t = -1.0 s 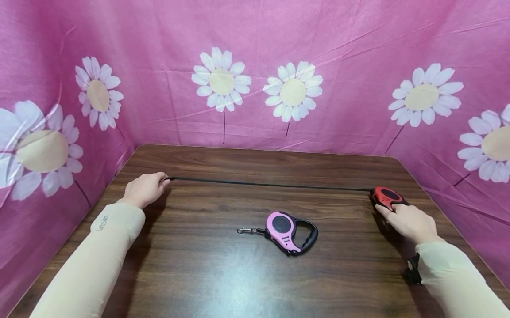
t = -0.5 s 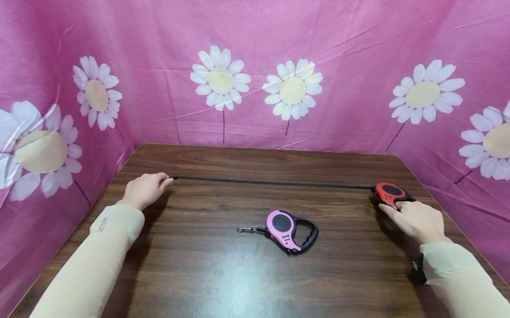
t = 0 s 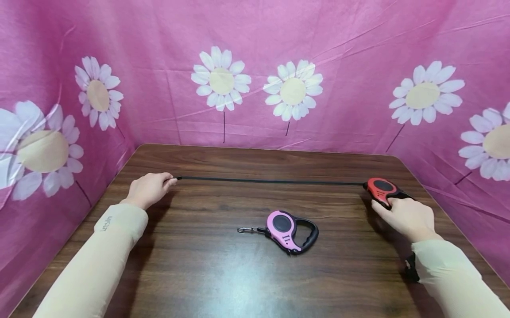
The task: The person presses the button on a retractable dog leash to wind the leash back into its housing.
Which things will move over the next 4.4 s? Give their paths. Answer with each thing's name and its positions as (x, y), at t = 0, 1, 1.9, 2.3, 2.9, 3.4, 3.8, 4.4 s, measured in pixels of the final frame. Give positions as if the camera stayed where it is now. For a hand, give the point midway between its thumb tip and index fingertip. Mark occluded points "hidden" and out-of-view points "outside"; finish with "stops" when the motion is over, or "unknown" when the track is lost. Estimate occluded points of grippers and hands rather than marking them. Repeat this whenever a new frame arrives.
red retractable dog leash: (385, 190) (379, 188) (369, 187) (364, 187) (360, 186) (356, 187) (353, 186) (348, 185)
left hand: (176, 182) (182, 182) (186, 182) (191, 181) (193, 182) (195, 182) (198, 182) (203, 182)
right hand: (391, 210) (387, 209) (378, 208) (374, 208) (372, 208) (368, 208) (365, 208) (362, 207)

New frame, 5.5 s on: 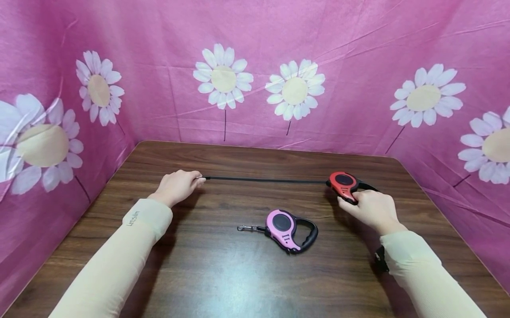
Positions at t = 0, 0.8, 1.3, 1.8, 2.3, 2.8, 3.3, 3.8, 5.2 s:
red retractable dog leash: (345, 185) (342, 185) (338, 184) (333, 185) (333, 185) (332, 186) (331, 186) (329, 186) (325, 187)
left hand: (205, 181) (206, 184) (208, 184) (214, 184) (219, 186) (223, 187) (228, 188) (231, 188) (240, 190)
right hand: (358, 206) (354, 206) (352, 206) (350, 208) (349, 208) (348, 209) (347, 209) (346, 209) (342, 210)

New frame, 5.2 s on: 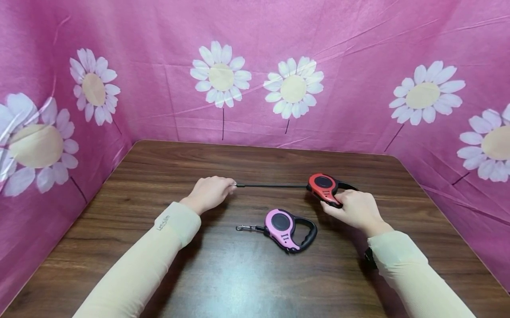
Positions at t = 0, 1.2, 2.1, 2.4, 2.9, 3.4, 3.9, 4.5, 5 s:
red retractable dog leash: (324, 186) (326, 187) (326, 188) (324, 188) (323, 188) (316, 187) (310, 186) (302, 185) (298, 185)
left hand: (239, 189) (246, 195) (250, 193) (251, 193) (253, 191) (256, 190) (257, 190) (261, 190) (264, 189)
right hand: (341, 209) (343, 210) (343, 210) (342, 210) (340, 210) (331, 207) (323, 209) (313, 213) (311, 214)

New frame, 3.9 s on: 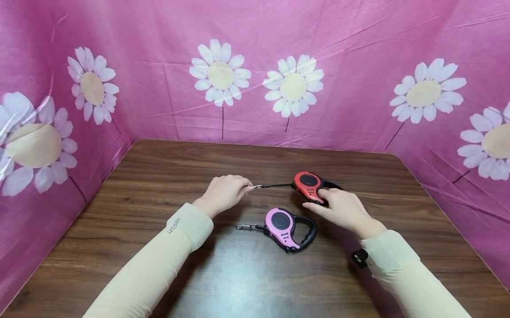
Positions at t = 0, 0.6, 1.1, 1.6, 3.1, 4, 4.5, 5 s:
red retractable dog leash: (310, 185) (302, 184) (298, 184) (298, 184) (301, 183) (299, 184) (294, 185) (295, 187)
right hand: (323, 208) (313, 212) (311, 213) (311, 214) (315, 208) (313, 207) (308, 207) (308, 207)

